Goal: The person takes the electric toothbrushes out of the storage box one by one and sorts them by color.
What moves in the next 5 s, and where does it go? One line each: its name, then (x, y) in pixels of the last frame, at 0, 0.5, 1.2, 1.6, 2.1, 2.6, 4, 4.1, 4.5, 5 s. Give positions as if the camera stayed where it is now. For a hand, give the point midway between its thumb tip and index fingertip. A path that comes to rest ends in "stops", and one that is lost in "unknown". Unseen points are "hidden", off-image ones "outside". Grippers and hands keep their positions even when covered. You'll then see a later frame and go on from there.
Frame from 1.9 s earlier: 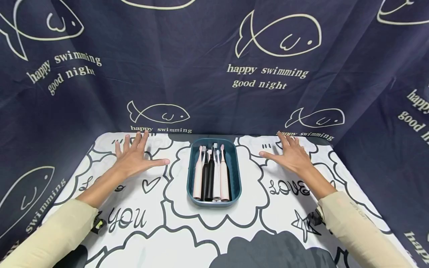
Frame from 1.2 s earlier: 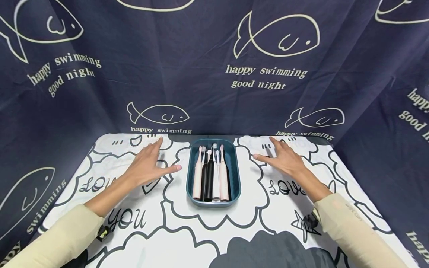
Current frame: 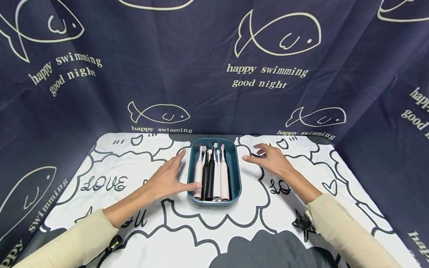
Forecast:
black electric toothbrush with white bristles: (229, 177) (229, 177) (229, 177) (229, 177) (229, 177) (229, 177) (229, 176) (229, 176) (229, 172) (232, 166)
left hand: (196, 165) (201, 170) (204, 175) stops
right hand: (254, 152) (247, 154) (239, 153) (234, 155) (230, 157) (228, 160) (230, 162) (229, 161) (231, 156) (237, 151)

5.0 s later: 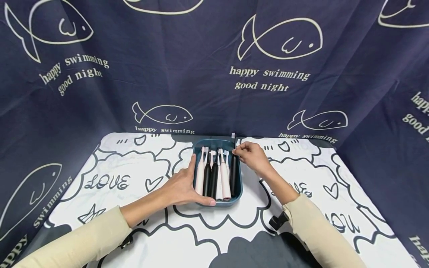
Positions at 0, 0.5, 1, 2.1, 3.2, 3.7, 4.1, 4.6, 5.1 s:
black electric toothbrush with white bristles: (233, 167) (234, 161) (239, 155) (256, 142) (272, 134) (278, 129) stops
right hand: (238, 152) (240, 147) (246, 140) (264, 129) (282, 123) (287, 120) stops

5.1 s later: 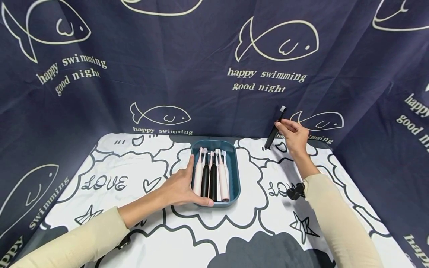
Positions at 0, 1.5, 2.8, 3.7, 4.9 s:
right hand: (283, 121) (281, 126) (281, 133) (254, 143) (219, 156)

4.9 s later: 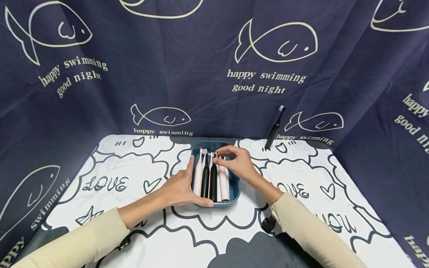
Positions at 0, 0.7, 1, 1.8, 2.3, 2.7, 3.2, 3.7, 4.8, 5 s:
all-black electric toothbrush: (214, 176) (214, 176) (214, 176) (213, 176) (212, 172) (214, 168) (216, 161) (218, 158) (239, 141) (244, 139)
right hand: (219, 157) (216, 166) (216, 168) (216, 170) (215, 164) (219, 157) (221, 152) (224, 150) (246, 138) (251, 136)

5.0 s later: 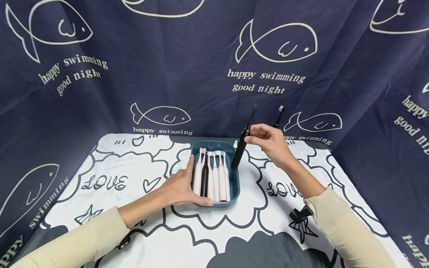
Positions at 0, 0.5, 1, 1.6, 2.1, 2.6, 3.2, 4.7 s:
all-black electric toothbrush: (244, 138) (257, 133) (268, 129) (277, 128) (282, 127) (288, 128) (286, 130) (283, 129)
right hand: (251, 135) (263, 132) (274, 129) (282, 127) (288, 127) (294, 127) (292, 128) (289, 129)

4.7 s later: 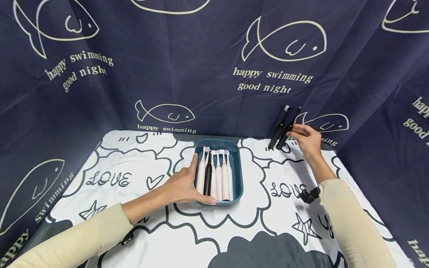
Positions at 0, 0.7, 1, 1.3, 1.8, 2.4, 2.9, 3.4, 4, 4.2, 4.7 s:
right hand: (294, 129) (296, 136) (295, 140) (290, 142) (279, 145) (265, 147) (253, 150) (247, 150) (242, 148) (236, 149) (223, 153)

